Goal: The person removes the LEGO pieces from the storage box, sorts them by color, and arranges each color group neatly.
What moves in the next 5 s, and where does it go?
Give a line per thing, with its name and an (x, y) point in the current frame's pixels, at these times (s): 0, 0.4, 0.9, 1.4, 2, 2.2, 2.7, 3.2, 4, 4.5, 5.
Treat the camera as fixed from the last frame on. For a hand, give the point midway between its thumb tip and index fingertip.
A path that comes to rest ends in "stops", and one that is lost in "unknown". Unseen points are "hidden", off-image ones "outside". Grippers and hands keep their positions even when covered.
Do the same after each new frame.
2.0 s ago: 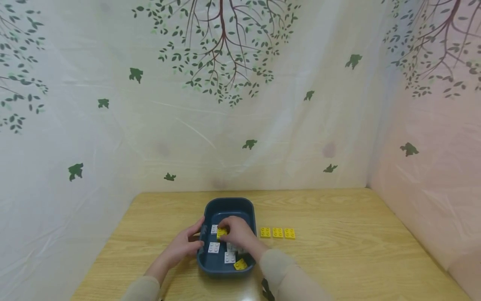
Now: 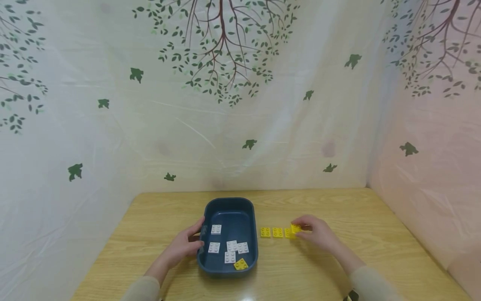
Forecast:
right hand: (294, 229) (301, 230) (301, 233) (300, 234) (300, 233) (300, 234) (299, 227) (264, 229) (236, 258) (234, 263) (233, 263)

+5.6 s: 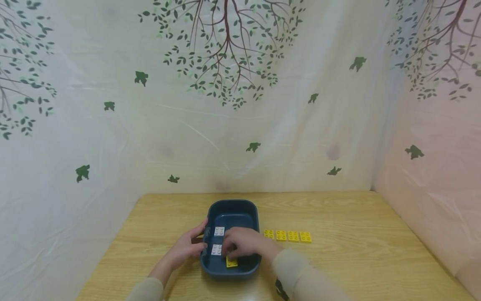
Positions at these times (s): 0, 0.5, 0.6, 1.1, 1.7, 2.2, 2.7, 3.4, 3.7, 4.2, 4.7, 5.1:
yellow square LEGO brick: (232, 262) (232, 261) (232, 261) (231, 265) (229, 267) (229, 248) (242, 240) (265, 235) (279, 235) (303, 232) (317, 230) (319, 233)
right hand: (226, 257) (230, 261) (230, 262) (229, 267) (227, 268) (229, 249) (242, 242) (263, 236) (277, 236) (301, 233) (314, 233) (317, 234)

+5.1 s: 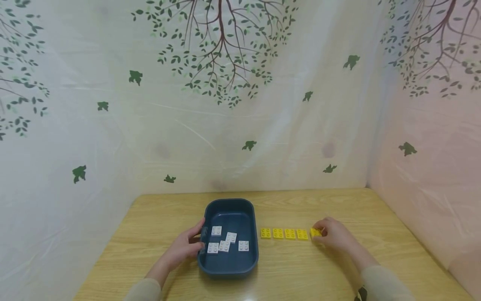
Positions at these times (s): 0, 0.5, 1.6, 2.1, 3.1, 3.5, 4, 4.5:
right hand: (313, 234) (312, 236) (298, 224) (262, 228) (216, 238) (212, 242) (212, 246) (213, 249)

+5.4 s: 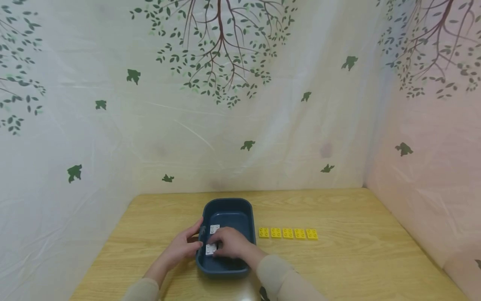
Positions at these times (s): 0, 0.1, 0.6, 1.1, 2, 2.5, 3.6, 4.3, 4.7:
white square LEGO brick: (210, 249) (211, 247) (227, 239) (257, 237) (267, 250) stops
right hand: (211, 250) (211, 247) (227, 239) (256, 237) (267, 249) (266, 251) (265, 256) (255, 235) (232, 240)

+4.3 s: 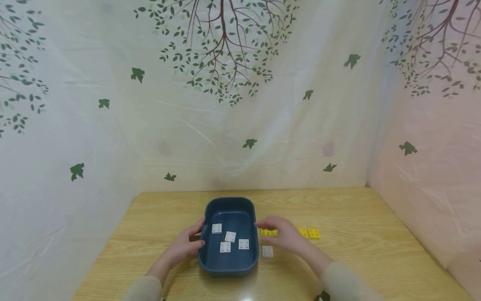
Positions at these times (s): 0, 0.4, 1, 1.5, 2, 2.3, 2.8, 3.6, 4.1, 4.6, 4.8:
white square LEGO brick: (225, 247) (225, 247) (225, 247) (225, 247) (217, 249) (216, 250) (216, 251) (216, 249) (229, 237) (245, 232) (252, 233)
right hand: (258, 231) (235, 236) (222, 244) (221, 246) (216, 249) (216, 251) (215, 253) (215, 250) (227, 237) (244, 233) (250, 233)

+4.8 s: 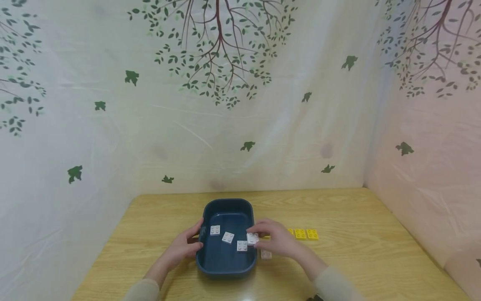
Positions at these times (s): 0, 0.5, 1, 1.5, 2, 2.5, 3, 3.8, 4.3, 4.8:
white square LEGO brick: (253, 238) (269, 240) (276, 246) (280, 251) stops
right hand: (250, 239) (267, 241) (275, 246) (278, 251) (278, 253) (277, 252) (275, 241) (240, 232) (221, 233) (218, 232)

